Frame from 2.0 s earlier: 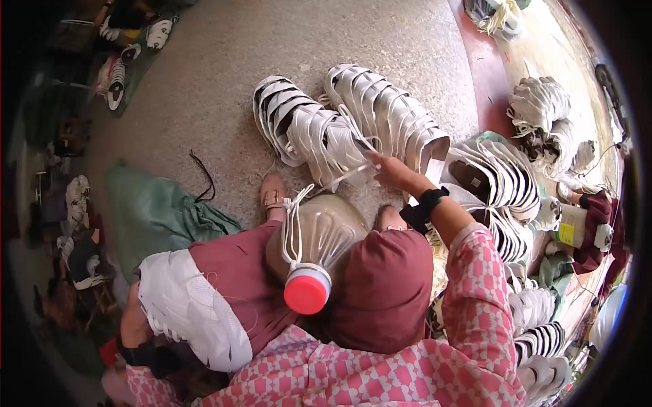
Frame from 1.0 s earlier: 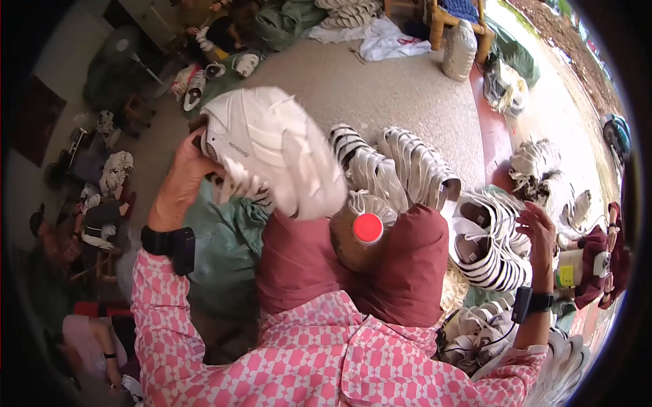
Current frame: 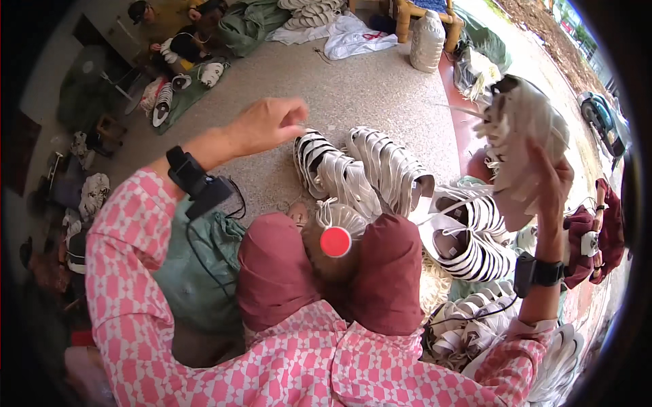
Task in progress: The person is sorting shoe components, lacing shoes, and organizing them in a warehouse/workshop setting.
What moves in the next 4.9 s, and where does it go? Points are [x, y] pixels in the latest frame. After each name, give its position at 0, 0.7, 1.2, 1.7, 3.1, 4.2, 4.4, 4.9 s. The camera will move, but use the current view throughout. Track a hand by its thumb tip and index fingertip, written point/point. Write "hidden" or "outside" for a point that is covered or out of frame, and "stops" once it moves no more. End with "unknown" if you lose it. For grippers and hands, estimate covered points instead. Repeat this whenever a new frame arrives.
stack of white shoe uppers: [525, 148] [424, 187] [373, 186] [356, 184] [343, 176] [322, 175] [329, 160] [329, 160]
stack of white shoe uppers: [349, 185] [347, 183] [328, 181] [325, 160] [320, 150] stops
white shoelace: hidden hidden [403, 181] [401, 183] hidden [430, 187] [378, 162] [345, 175]
left hand: [299, 133]/[299, 117] [341, 215]/[348, 208] [318, 196]/[310, 192] [329, 174]/[328, 161] [336, 209]/[312, 178] [329, 177]/[341, 143] [383, 178]/[395, 167] [249, 134]/[256, 137]
right hand: [537, 142]/[533, 139] [424, 186]/[422, 186] [380, 200]/[389, 199] [360, 195]/[369, 194] [343, 175]/[343, 182] [424, 166]/[423, 172] [386, 153]/[385, 157] [435, 222]/[434, 231]

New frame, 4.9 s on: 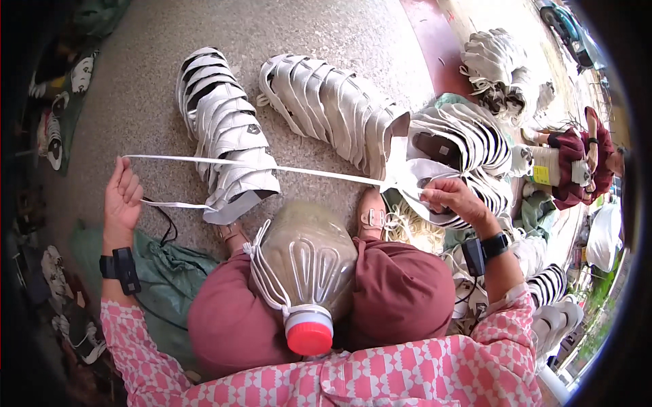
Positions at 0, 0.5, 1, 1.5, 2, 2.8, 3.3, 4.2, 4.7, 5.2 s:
stack of white shoe uppers: [369, 130] [369, 130] [369, 130] [369, 130] [369, 130] [375, 125] [367, 125] [365, 161] [370, 161] [376, 150]
white shoelace: [275, 168] [253, 180] [251, 202] [344, 174] [376, 211] [393, 194] [354, 202] [345, 204] stops
left hand: [119, 161]/[128, 161] [104, 186]/[110, 177] [117, 198]/[123, 193] [331, 163]/[323, 180] [321, 187]/[309, 199] [351, 90]/[335, 90] [330, 89]/[326, 83] [335, 145]/[340, 131] [340, 145]/[344, 132] [345, 105]/[343, 110]
right hand: [427, 192]/[425, 202] [380, 197]/[382, 205] [384, 219]/[386, 225] [346, 192]/[315, 164] [436, 243]/[432, 242] [444, 157]/[437, 155] [384, 122]/[378, 115] [389, 150]/[381, 144] [385, 143]/[376, 139] [392, 146]/[381, 143]

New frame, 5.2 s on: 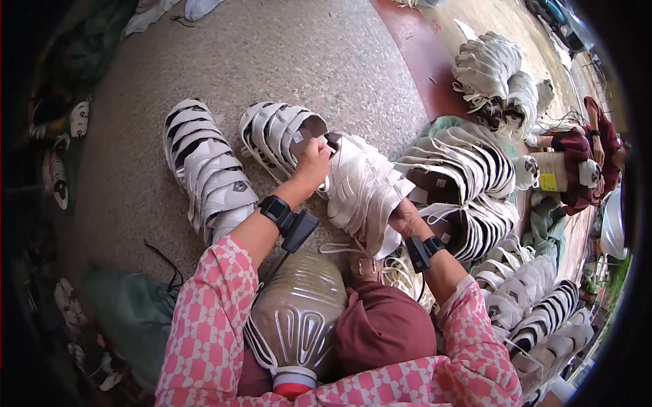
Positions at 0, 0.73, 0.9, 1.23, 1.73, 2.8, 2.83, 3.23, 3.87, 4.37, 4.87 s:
stack of white shoe uppers: [367, 191] [373, 181] [373, 181] [373, 181] [373, 181] [373, 181] [373, 181] [373, 181] [373, 181] [373, 181] [343, 196]
stack of white shoe uppers: [278, 135] [278, 135] [278, 135] [278, 135] [279, 140] [286, 185] [285, 187] [284, 195] [286, 193] [287, 196] [282, 192]
white shoelace: [338, 248] [283, 116] [279, 116] [282, 105] [337, 250] [335, 247] [333, 246] [339, 250] [339, 250] [338, 248] [331, 248]
left hand: [329, 149]/[329, 153] [280, 107]/[282, 111] [273, 108]/[276, 111] [269, 103]/[267, 102] [264, 128]/[251, 122] [278, 182]/[286, 179] [280, 186]/[288, 182] [280, 204]/[290, 198] [278, 191]/[289, 188] [274, 192]/[287, 191] [297, 202]/[302, 196]
right hand: [384, 185]/[373, 182] [289, 124]/[287, 120] [282, 122]/[285, 118] [294, 118]/[296, 124] [309, 136]/[310, 138] [312, 177]/[311, 172] [313, 180]/[310, 174] [317, 183]/[317, 185] [310, 180]/[306, 182] [312, 183]/[304, 180] [335, 150]/[349, 158]

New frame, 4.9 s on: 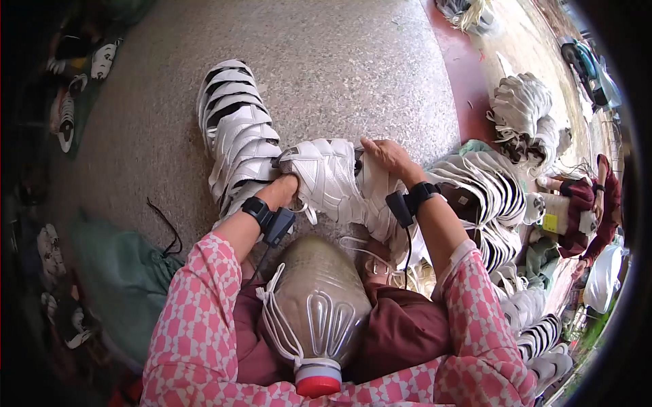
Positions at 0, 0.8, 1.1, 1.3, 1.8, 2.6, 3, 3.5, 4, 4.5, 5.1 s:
stack of white shoe uppers: [239, 198] [239, 198] [239, 198] [239, 198] [239, 213] [187, 210] [148, 264] stops
stack of white shoe uppers: [242, 146] [242, 146] [242, 146] [242, 146] [241, 155] [208, 162] [153, 238] stops
stack of white shoe uppers: [228, 89] [228, 89] [228, 89] [228, 89] [228, 89] [228, 89] [247, 98] [263, 99] [263, 193] [252, 197] [258, 191]
stack of white shoe uppers: [322, 177] [359, 186] [352, 186] [349, 185] [305, 173] stops
white shoelace: [354, 244] [367, 247] [285, 141] [263, 144] [309, 97] [323, 143] [324, 141] [323, 147] [324, 131] [288, 151] [296, 152]
left hand: [334, 191]/[338, 187] [334, 154]/[330, 147] [246, 134]/[255, 139] [216, 151]/[229, 153] [254, 203]/[218, 177] [199, 194]/[201, 168] [215, 146]/[200, 108] [226, 125]/[221, 108] [222, 199]/[228, 188] [247, 233]/[248, 228] [262, 204]/[268, 199]
right hand: [389, 151]/[395, 162] [319, 164]/[318, 146] [325, 156]/[323, 143] [325, 150]/[323, 144] [290, 105]/[287, 115] [323, 148]/[320, 141] [318, 147]/[318, 147] [314, 153]/[311, 150] [314, 136]/[315, 144] [286, 157]/[288, 153] [294, 161]/[290, 150]

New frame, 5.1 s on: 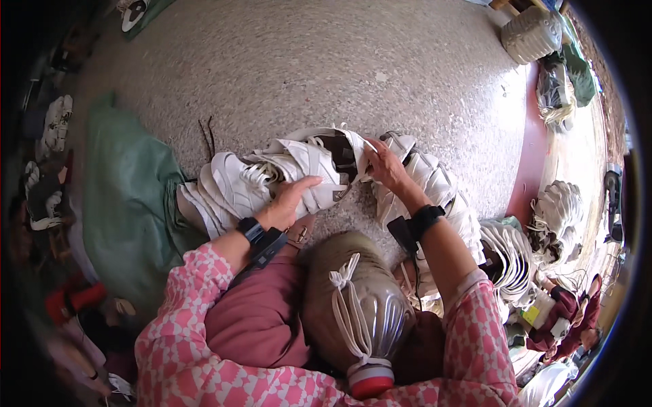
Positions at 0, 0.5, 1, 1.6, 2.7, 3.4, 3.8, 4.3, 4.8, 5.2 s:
stack of white shoe uppers: [314, 166] [300, 169] [294, 169] [306, 171] [306, 175] [307, 175] [299, 172] [302, 177] [296, 161] [305, 142]
white shoelace: [369, 146] [347, 156] [342, 146] [353, 163] hidden hidden hidden hidden hidden hidden
left hand: [320, 181]/[325, 178] [308, 174]/[314, 170] [283, 187]/[291, 180] [302, 179]/[314, 174] [303, 184]/[319, 182] [300, 188]/[317, 186] [305, 186]/[318, 180] [300, 195]/[311, 187] [300, 186]/[308, 177] [292, 177]/[296, 176]
right hand: [364, 153]/[362, 141] [344, 163]/[340, 154] [349, 147]/[351, 144] [353, 171]/[350, 169] [347, 196]/[345, 194] [351, 192]/[347, 190] [340, 180]/[325, 175] [339, 186]/[344, 184] [332, 156]/[330, 156] [312, 180]/[291, 156]

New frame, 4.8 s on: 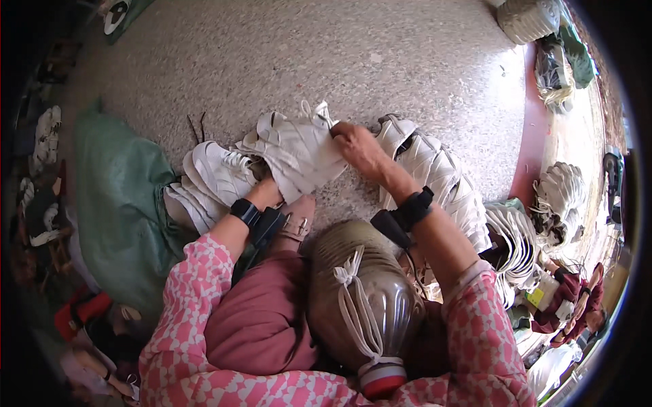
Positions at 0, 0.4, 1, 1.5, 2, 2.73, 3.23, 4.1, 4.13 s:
stack of white shoe uppers: [219, 174] [219, 174] [200, 202] [225, 179] [237, 174] [248, 170] [252, 168] [247, 150] [247, 149]
stack of white shoe uppers: [297, 151] [306, 130] [207, 181] stops
white shoelace: hidden hidden [276, 172] [298, 194] hidden hidden hidden [260, 186] [260, 187]
left hand: [303, 175]/[311, 165] [294, 167]/[298, 165] [219, 182]/[215, 178] [238, 192]/[240, 183] [259, 185]/[267, 179] [275, 181]/[286, 166] [274, 183]/[285, 171] [245, 187]/[250, 191] [244, 189]/[250, 192]
right hand: [335, 143]/[333, 143] [315, 169]/[292, 145] [296, 179]/[293, 180] [285, 172]/[288, 173] [300, 169]/[306, 168] [305, 167]/[305, 166] [302, 167]/[302, 158] [285, 186]/[268, 173] [286, 184]/[269, 171]

